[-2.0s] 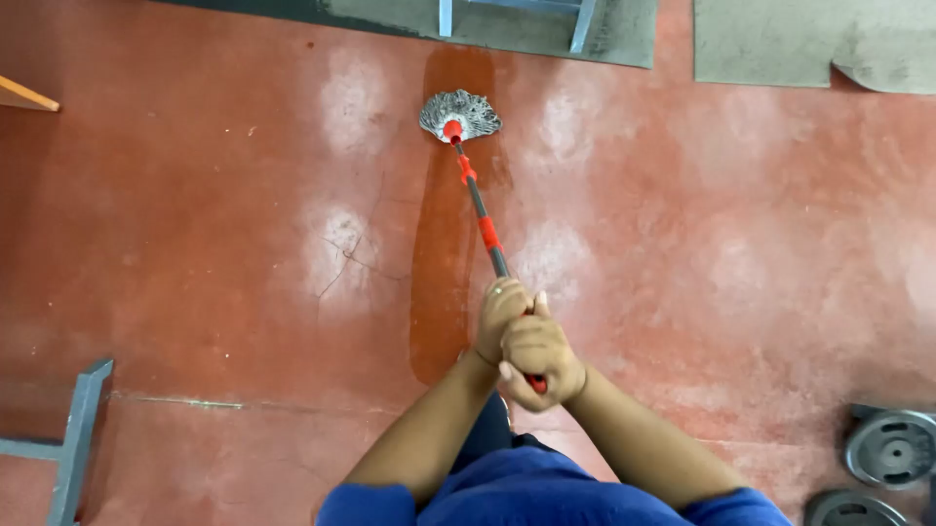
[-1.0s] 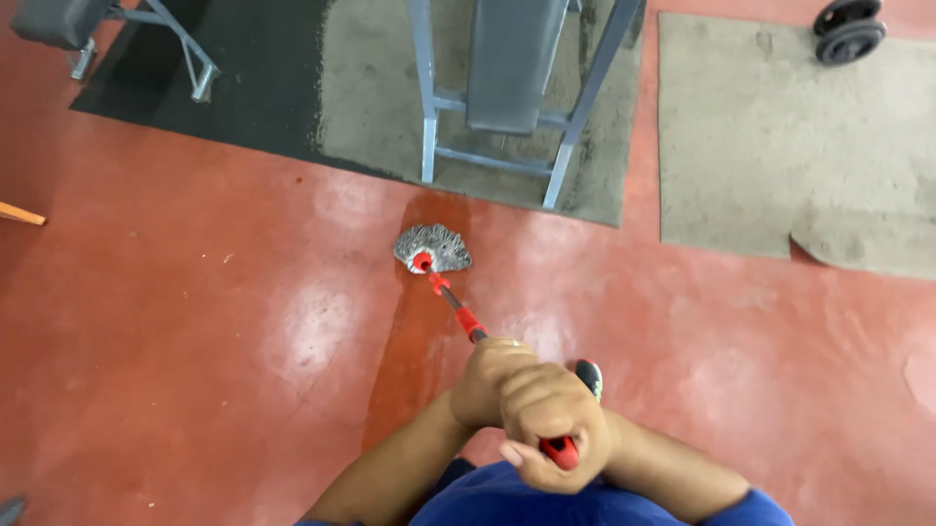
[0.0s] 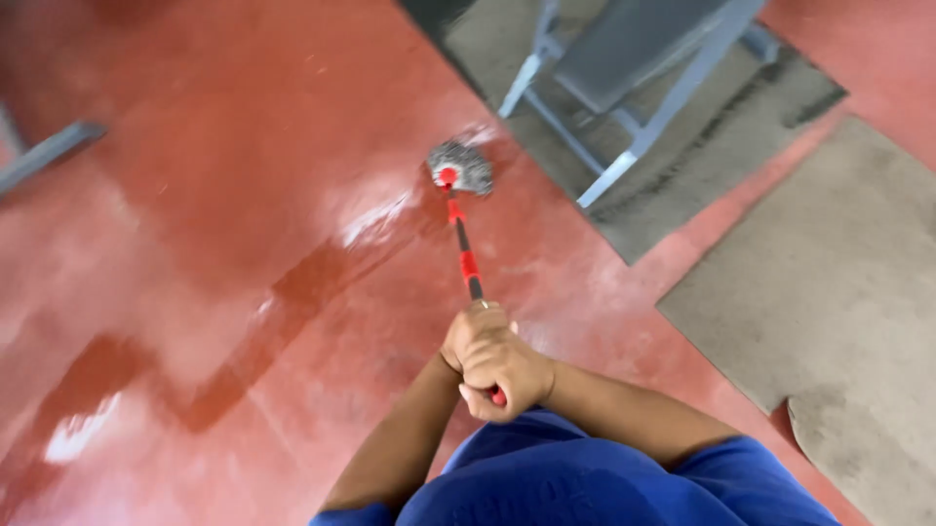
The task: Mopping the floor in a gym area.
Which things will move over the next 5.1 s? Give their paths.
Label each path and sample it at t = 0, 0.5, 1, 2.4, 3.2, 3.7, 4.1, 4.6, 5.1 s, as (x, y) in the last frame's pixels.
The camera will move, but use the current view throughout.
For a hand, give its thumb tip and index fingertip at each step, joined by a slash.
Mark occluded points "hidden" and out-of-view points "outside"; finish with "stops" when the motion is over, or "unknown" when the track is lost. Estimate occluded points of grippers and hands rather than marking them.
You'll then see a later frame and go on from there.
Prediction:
string mop with red and grey handle: (468, 264) (502, 285) (610, 252) (644, 249) stops
left hand: (513, 327)/(499, 341) (549, 333)/(534, 353) (646, 269)/(645, 294) (688, 266)/(673, 288) (677, 263)/(660, 292) (677, 273)/(658, 302) (686, 276)/(668, 307) stops
right hand: (459, 387)/(493, 393) (510, 402)/(542, 397) (679, 339)/(700, 343) (725, 331)/(745, 338) (725, 322)/(748, 333) (719, 333)/(744, 342) (711, 345)/(737, 349) stops

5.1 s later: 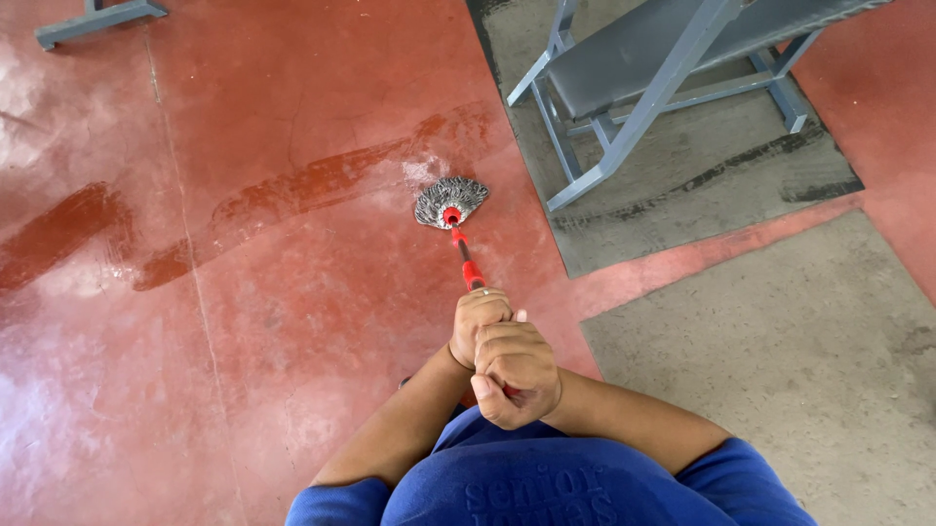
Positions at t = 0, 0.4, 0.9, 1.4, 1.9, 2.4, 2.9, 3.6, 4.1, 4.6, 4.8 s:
string mop with red and grey handle: (471, 272) (464, 276) (451, 240) (445, 219) (406, 122) (346, 74) (393, 99) (386, 160) (420, 129) (418, 126) (423, 93)
left hand: (525, 311)/(501, 331) (512, 328)/(489, 341) (497, 294)/(484, 305) (495, 253)/(476, 273) (454, 165)/(444, 182) (374, 152)/(387, 163) (426, 157)/(419, 158) (458, 216)/(461, 231) (464, 188)/(472, 183) (455, 178)/(453, 198) (464, 153)/(462, 173)
right hand: (476, 379)/(496, 390) (460, 399)/(484, 410) (446, 316)/(464, 333) (419, 309)/(437, 320) (394, 201)/(413, 212) (308, 111)/(334, 145) (377, 165)/(397, 178) (366, 200)/(393, 234) (398, 174)/(413, 191) (398, 188)/(420, 208) (398, 145)/(416, 157)

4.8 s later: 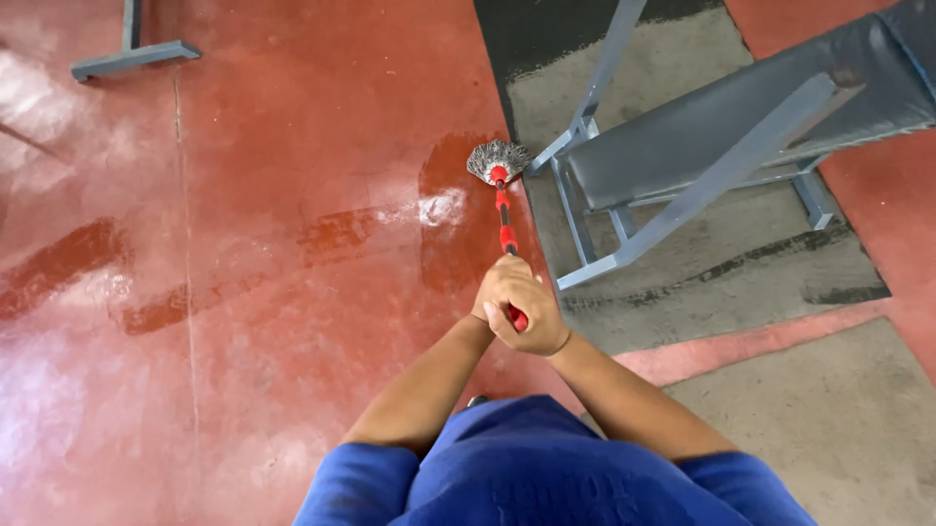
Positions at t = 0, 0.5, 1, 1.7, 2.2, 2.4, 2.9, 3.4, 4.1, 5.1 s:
string mop with red and grey handle: (507, 237) (589, 289) (626, 292) (616, 264) (632, 279) (613, 263) (593, 250) (581, 259) stops
left hand: (537, 291)/(530, 306) (658, 328)/(639, 322) (652, 322)/(644, 336) (650, 334)/(645, 333) (670, 309)/(658, 333) (628, 291)/(626, 297) (618, 295)/(608, 308) (615, 309)/(602, 322) (604, 310)/(593, 319) (612, 317)/(603, 324)
right hand: (486, 303)/(501, 313) (618, 328)/(639, 356) (669, 363)/(678, 376) (648, 321)/(656, 335) (663, 351)/(677, 365) (652, 313)/(652, 329) (616, 321)/(634, 335) (604, 341)/(617, 350) (596, 346)/(604, 349) (609, 342)/(624, 352)

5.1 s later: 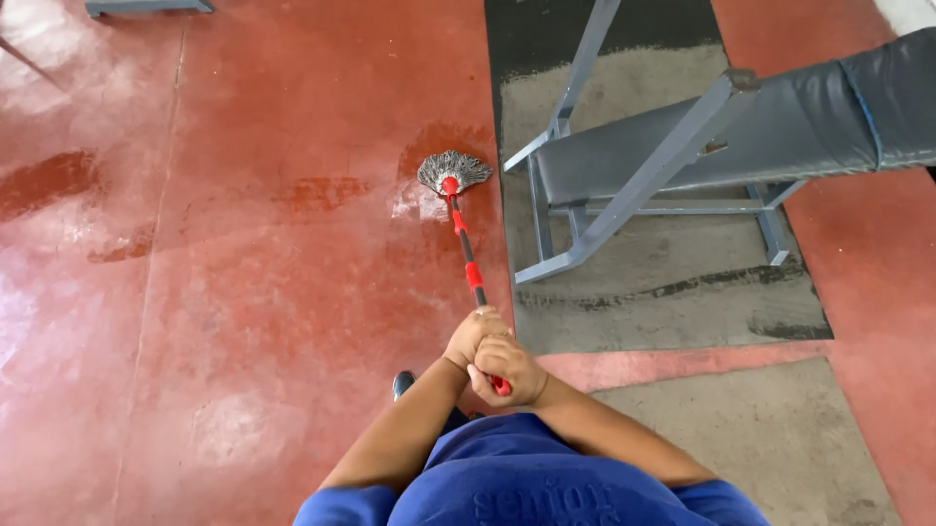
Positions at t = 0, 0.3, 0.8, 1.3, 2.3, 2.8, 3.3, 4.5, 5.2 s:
string mop with red and grey handle: (474, 275) (477, 291) (464, 260) (443, 321) (370, 325) (457, 199) (480, 247) (505, 362) (484, 298)
left hand: (513, 337)/(505, 343) (531, 326)/(523, 343) (496, 312)/(486, 325) (487, 348)/(493, 375) (432, 397)/(419, 414) (456, 238)/(467, 237) (521, 328)/(512, 334) (580, 462)/(573, 448) (518, 371)/(518, 372)
right hand: (468, 366)/(486, 377) (479, 378)/(508, 394) (456, 346)/(467, 352) (427, 410)/(447, 431) (302, 434)/(338, 456) (427, 236)/(435, 249) (470, 344)/(477, 349) (548, 474)/(545, 495) (478, 391)/(477, 393)

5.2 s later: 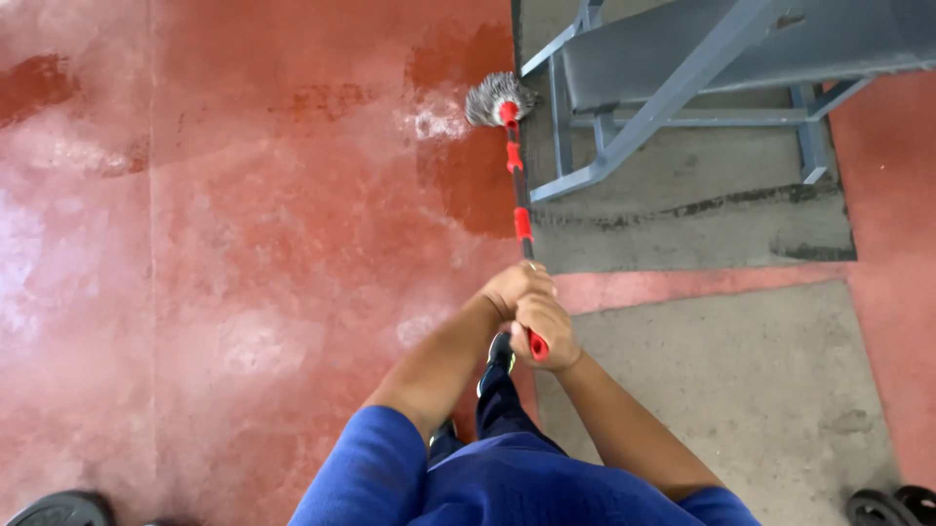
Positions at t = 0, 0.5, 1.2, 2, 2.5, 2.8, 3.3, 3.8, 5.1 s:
string mop with red and grey handle: (522, 224) (495, 219) (496, 173) (499, 236) (490, 218) (483, 203) (501, 245) (515, 300) (447, 203)
left hand: (552, 299)/(552, 300) (572, 281)/(557, 292) (538, 233)/(519, 247) (525, 296)/(530, 270) (504, 318)/(507, 298) (502, 255)/(492, 262) (535, 283)/(523, 302) (565, 394)/(571, 377) (530, 264)/(508, 270)
right hand: (517, 324)/(518, 326) (612, 402)/(561, 356) (511, 280)/(505, 286) (455, 362)/(472, 363) (460, 304)/(472, 313) (450, 294)/(458, 296) (488, 340)/(502, 355) (524, 449)/(542, 456) (462, 325)/(484, 324)

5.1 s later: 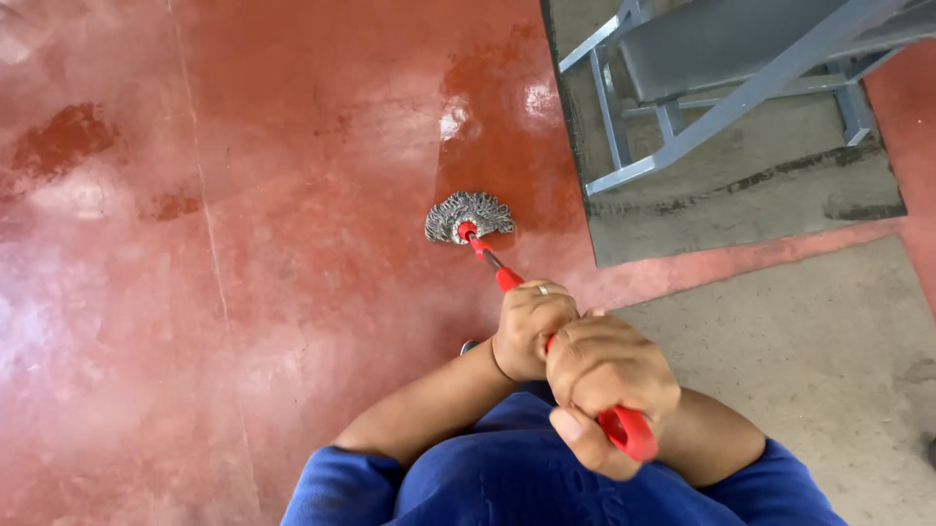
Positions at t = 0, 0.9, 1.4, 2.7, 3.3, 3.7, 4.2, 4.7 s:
string mop with red and grey handle: (507, 279) (479, 208) (500, 284) (500, 251) (488, 196) (491, 252) (470, 192) (479, 275)
left hand: (590, 323)/(569, 331) (497, 251)/(501, 262) (537, 356)/(543, 360) (565, 336)/(547, 343) (515, 261)/(511, 274) (543, 326)/(539, 326) (506, 261)/(497, 272) (543, 358)/(530, 369)
right hand: (556, 416)/(581, 416) (480, 301)/(496, 307) (505, 427)/(531, 430) (510, 428)/(553, 430) (488, 327)/(521, 333) (510, 392)/(536, 397) (470, 300)/(499, 309) (490, 422)/(531, 426)

